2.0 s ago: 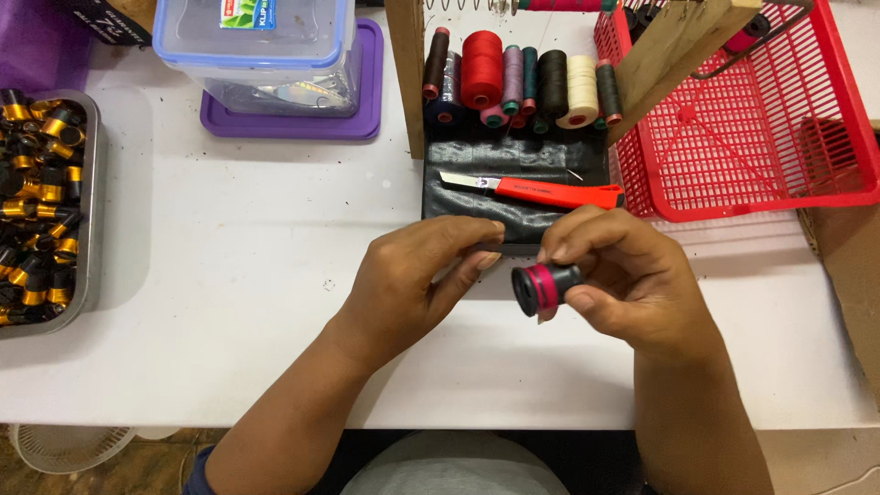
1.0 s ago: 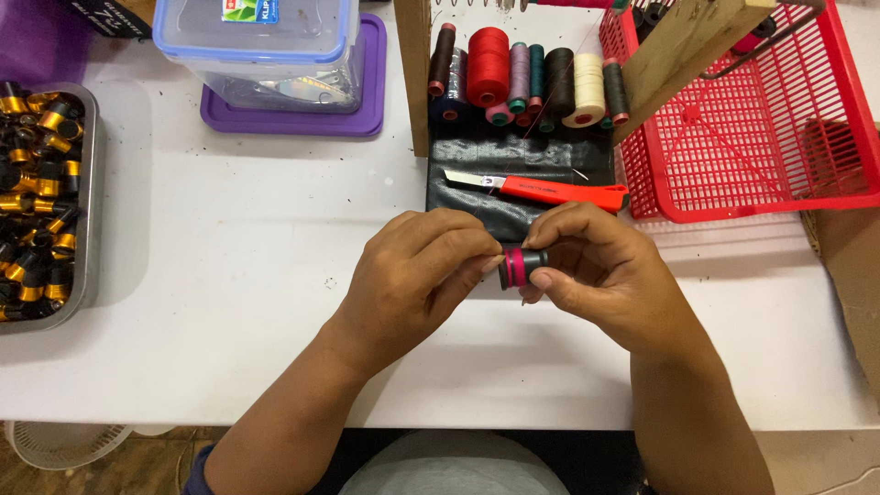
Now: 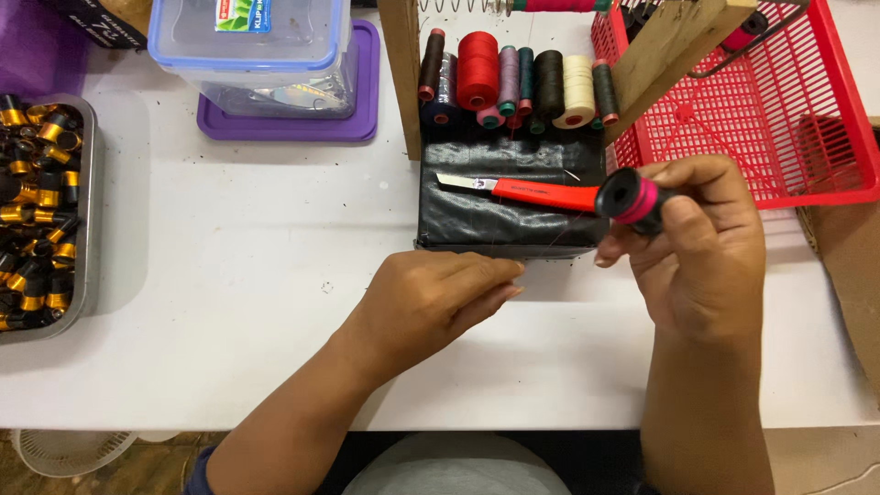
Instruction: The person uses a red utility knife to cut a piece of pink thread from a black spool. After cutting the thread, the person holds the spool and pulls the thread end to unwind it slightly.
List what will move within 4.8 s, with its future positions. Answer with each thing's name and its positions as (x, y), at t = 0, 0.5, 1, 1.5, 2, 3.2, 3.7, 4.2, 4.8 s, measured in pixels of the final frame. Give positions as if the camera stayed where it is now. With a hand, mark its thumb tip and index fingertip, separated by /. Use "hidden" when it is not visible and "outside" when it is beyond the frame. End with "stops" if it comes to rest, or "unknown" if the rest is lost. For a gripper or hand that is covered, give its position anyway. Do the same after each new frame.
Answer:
black spool with pink thread: (635, 201) (558, 217) (510, 252) (500, 288) (511, 298) (555, 223) (507, 280) (539, 298) (570, 209)
left hand: (513, 288)/(515, 272) (493, 286)/(491, 302) (468, 258)/(465, 257) (463, 243)/(460, 241) (470, 244)/(464, 241) (507, 294)/(503, 294) (484, 261)/(480, 256) (484, 257)/(484, 248) (502, 279)/(502, 281)
right hand: (671, 203)/(669, 185) (573, 218)/(582, 201) (521, 264)/(529, 236) (513, 305)/(515, 273) (525, 316)/(524, 279) (571, 231)/(581, 207) (518, 295)/(522, 262) (565, 312)/(563, 272) (587, 213)/(596, 195)

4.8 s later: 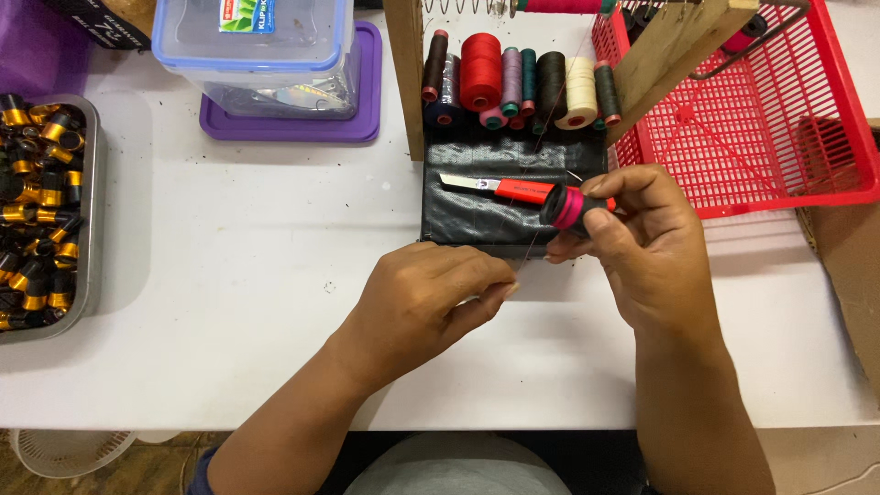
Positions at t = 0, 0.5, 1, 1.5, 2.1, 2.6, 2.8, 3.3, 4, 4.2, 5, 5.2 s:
black spool with pink thread: (573, 209) (514, 288) (610, 310) (562, 218) (527, 305) (566, 241) (551, 224) (528, 234) (521, 287) (535, 255) (523, 223) (517, 221)
left hand: (506, 278)/(506, 281) (486, 263)/(482, 266) (496, 280)/(505, 236) (510, 292)/(509, 301) (479, 251)/(478, 254) (510, 279)/(519, 260) (505, 274)/(514, 259) (498, 267)/(496, 263) (485, 255)/(495, 232) (489, 262)/(504, 241) (498, 256)/(502, 210) (485, 246)/(500, 202)
right hand: (591, 213)/(599, 195) (525, 302)/(530, 273) (652, 310)/(625, 277) (578, 222)/(588, 204) (546, 321)/(543, 285) (588, 250)/(593, 220) (570, 232)/(578, 210) (539, 245)/(552, 220) (538, 306)/(545, 270) (538, 280)/(542, 226) (508, 242)/(522, 198) (493, 231)/(524, 199)

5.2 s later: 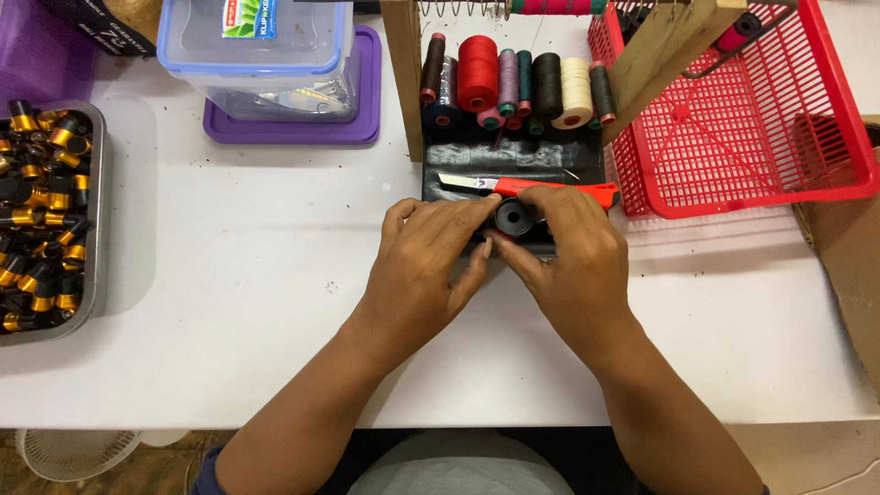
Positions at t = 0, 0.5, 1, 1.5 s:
left hand: (483, 244)/(497, 201) (481, 236)/(487, 183) (460, 219)/(449, 156) (455, 209)/(451, 162)
right hand: (491, 230)/(521, 197) (478, 218)/(535, 189) (503, 258)/(570, 210) (519, 302)/(545, 289)

